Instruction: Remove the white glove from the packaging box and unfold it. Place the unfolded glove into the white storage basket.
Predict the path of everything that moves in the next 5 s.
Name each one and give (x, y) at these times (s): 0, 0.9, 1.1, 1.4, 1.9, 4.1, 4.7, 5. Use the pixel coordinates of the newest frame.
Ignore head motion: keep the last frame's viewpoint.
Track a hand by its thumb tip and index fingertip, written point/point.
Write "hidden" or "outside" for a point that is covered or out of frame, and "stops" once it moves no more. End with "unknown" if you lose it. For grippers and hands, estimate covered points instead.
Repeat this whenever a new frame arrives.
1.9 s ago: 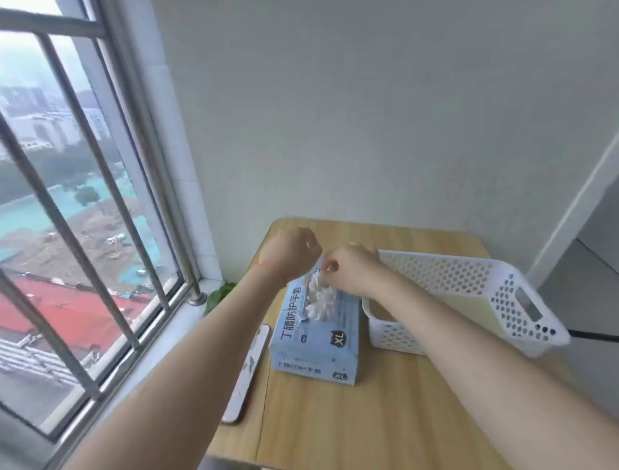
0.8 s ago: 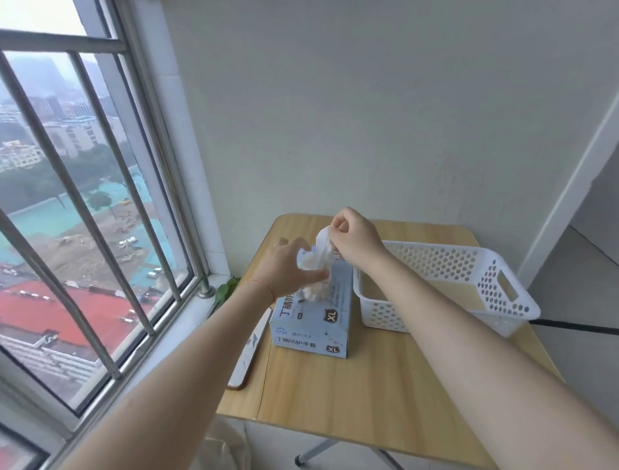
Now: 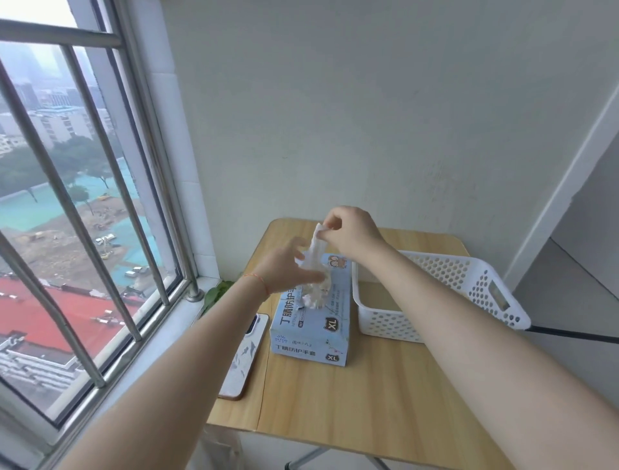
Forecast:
light blue glove box: (313, 318) (313, 318) (313, 318) (311, 318) (306, 292) stops
white glove: (313, 254) (328, 231) (334, 225) (353, 224) (362, 239) (431, 297) (442, 302) (436, 301)
left hand: (323, 276)/(310, 247) (317, 280)/(313, 275) (320, 287)/(307, 283) (327, 307)/(306, 284) (315, 263)/(298, 228) (408, 290)/(401, 276) (403, 313)/(397, 282) (399, 310)/(395, 280)
right hand: (319, 229)/(326, 231) (341, 187)/(342, 201) (348, 176)/(350, 190) (377, 169)/(374, 181) (345, 187)/(358, 199) (458, 291)/(457, 280) (469, 292)/(466, 276) (456, 274)/(450, 263)

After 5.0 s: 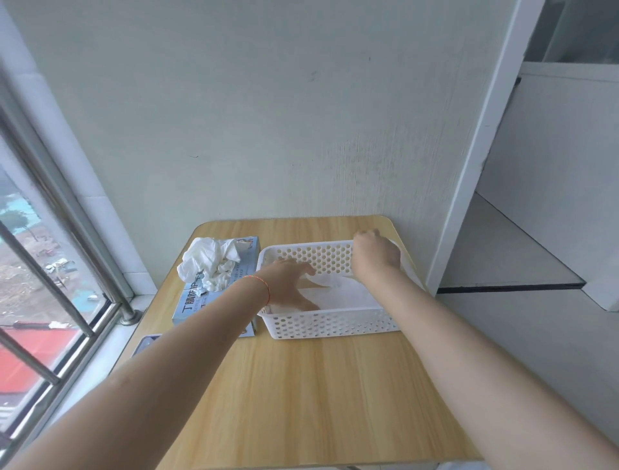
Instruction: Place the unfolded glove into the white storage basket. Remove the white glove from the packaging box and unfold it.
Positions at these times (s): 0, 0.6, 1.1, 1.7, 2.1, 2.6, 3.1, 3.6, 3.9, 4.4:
white glove: (339, 293) (274, 303) stops
white glove: (205, 257) (207, 258) (190, 258) (173, 250) (188, 248) (183, 257) (176, 261) (155, 237) (143, 256) (143, 310)
left hand: (316, 304)/(314, 273) (202, 270)/(206, 251) (192, 263)/(191, 265) (185, 239)/(182, 237) (184, 240)/(183, 243) (187, 249)/(183, 235) (193, 246)/(189, 227) (171, 233)/(161, 238) (182, 232)/(184, 227) (191, 260)/(181, 260)
right hand: (370, 258)/(365, 247) (249, 258)/(250, 245) (219, 249)/(216, 245) (193, 230)/(195, 232) (233, 226)/(232, 231) (210, 282)/(227, 284) (197, 234)/(209, 236) (197, 183)/(203, 187) (180, 204)/(190, 201) (211, 218)/(206, 217)

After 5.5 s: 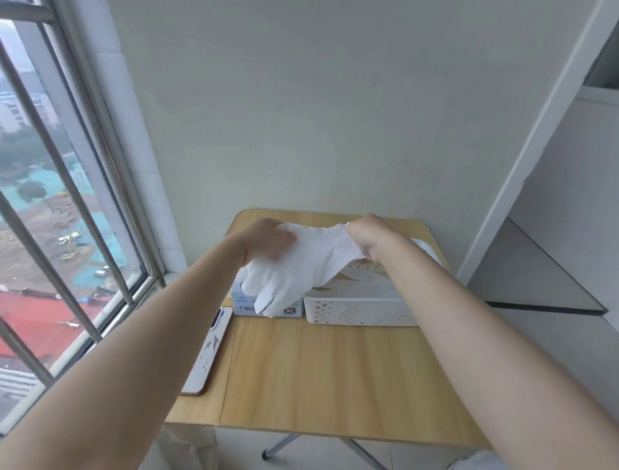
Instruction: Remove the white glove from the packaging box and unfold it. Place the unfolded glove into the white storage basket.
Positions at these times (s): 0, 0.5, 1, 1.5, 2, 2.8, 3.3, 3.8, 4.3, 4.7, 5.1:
white glove: (302, 260) (375, 278) (390, 282) (345, 285) stops
white glove: hidden (232, 251) (232, 251) (232, 251) (246, 253) (252, 248) (269, 220) (273, 239) (291, 261) (289, 247) (280, 254)
left hand: (293, 235)/(291, 244) (348, 255)/(347, 258) (349, 298)/(348, 275) (301, 222)/(303, 227) (230, 278)/(230, 263) (217, 243)/(224, 239) (254, 204)/(249, 190) (264, 223)/(269, 199) (281, 234)/(276, 231) (284, 255)/(287, 247) (253, 248)/(268, 246)
right hand: (355, 233)/(349, 239) (409, 271)/(403, 263) (413, 269)/(417, 253) (346, 238)/(344, 235) (259, 255)/(246, 244) (276, 243)/(271, 246) (290, 194)/(287, 192) (291, 219)/(289, 215) (279, 222)/(275, 213) (294, 201)/(305, 200) (300, 209)/(309, 206)

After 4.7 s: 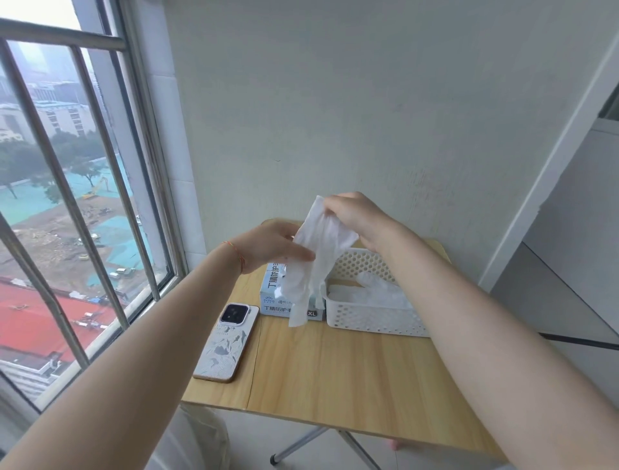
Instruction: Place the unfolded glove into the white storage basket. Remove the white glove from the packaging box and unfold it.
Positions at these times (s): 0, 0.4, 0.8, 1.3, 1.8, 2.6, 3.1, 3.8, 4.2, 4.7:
white glove: (313, 254) (303, 260) (314, 272) (362, 284) (384, 292) (388, 293) (363, 293) stops
white glove: hidden hidden hidden (298, 243) (298, 243) (298, 243) (298, 243) (293, 246) (306, 225) (312, 244)
left hand: (313, 259)/(314, 253) (285, 251)/(297, 251) (305, 253)/(303, 257) (349, 254)/(355, 247) (371, 294)/(367, 280) (371, 296)/(359, 297) (335, 239)/(330, 243) (290, 267)/(286, 262) (292, 231)/(291, 234) (306, 222)/(303, 229)
right hand: (325, 211)/(335, 211) (328, 219)/(337, 217) (360, 253)/(356, 250) (409, 269)/(407, 266) (427, 282)/(425, 259) (418, 300)/(410, 300) (385, 260)/(379, 263) (309, 236)/(309, 239) (323, 198)/(324, 200) (329, 199)/(333, 213)

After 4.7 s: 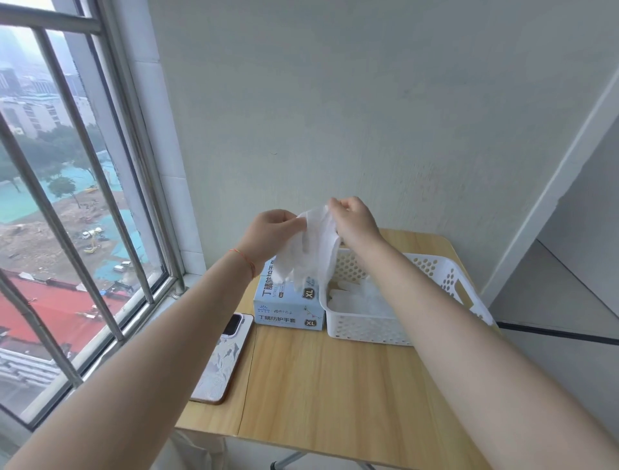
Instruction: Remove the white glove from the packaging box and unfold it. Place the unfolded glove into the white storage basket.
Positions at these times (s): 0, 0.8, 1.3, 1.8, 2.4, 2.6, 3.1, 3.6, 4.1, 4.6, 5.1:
white glove: (309, 250) (311, 272) (312, 274) (376, 284) (407, 301) (415, 297) (365, 300) stops
white glove: hidden hidden hidden hidden (292, 262) (292, 262) (292, 262) (296, 261) (292, 267) (294, 261) (296, 244)
left hand: (302, 224)/(299, 232) (311, 245)/(317, 242) (292, 251)/(300, 255) (353, 260)/(348, 267) (383, 283)/(382, 276) (382, 310)/(378, 289) (353, 258)/(355, 261) (285, 269)/(283, 272) (286, 248)/(284, 257) (305, 284)/(284, 239) (299, 257)/(284, 233)
right hand: (328, 198)/(333, 214) (317, 210)/(326, 220) (347, 227)/(359, 227) (417, 281)/(407, 278) (438, 293)/(431, 272) (443, 295)/(433, 282) (424, 272)/(412, 262) (315, 255)/(307, 255) (302, 254)/(293, 255) (300, 244)/(298, 247) (308, 217)/(305, 222)

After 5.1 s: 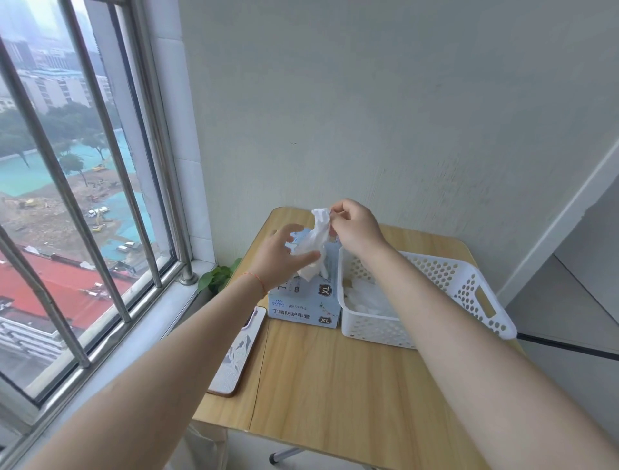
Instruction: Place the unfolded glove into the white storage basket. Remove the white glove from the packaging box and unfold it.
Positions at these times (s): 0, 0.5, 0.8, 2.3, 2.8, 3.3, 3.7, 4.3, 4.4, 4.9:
white glove: (314, 238) (319, 244) (317, 251) (305, 271) (331, 291) (335, 293) (327, 289) (328, 273) (324, 270) (352, 273)
left hand: (318, 252)/(303, 226) (307, 220)/(309, 229) (319, 256)/(311, 244) (327, 230)/(330, 228) (340, 249)/(319, 254) (342, 273)/(342, 273) (329, 260)/(326, 265) (316, 266)/(319, 272) (307, 254)/(315, 259) (345, 246)/(335, 254)
right hand: (330, 211)/(327, 216) (324, 241)/(328, 245) (329, 225)/(325, 227) (319, 240)/(319, 231) (344, 261)/(334, 255) (356, 247)/(350, 241) (327, 260)/(334, 267) (355, 209)/(364, 226) (355, 208)/(366, 227) (409, 253)/(409, 265)

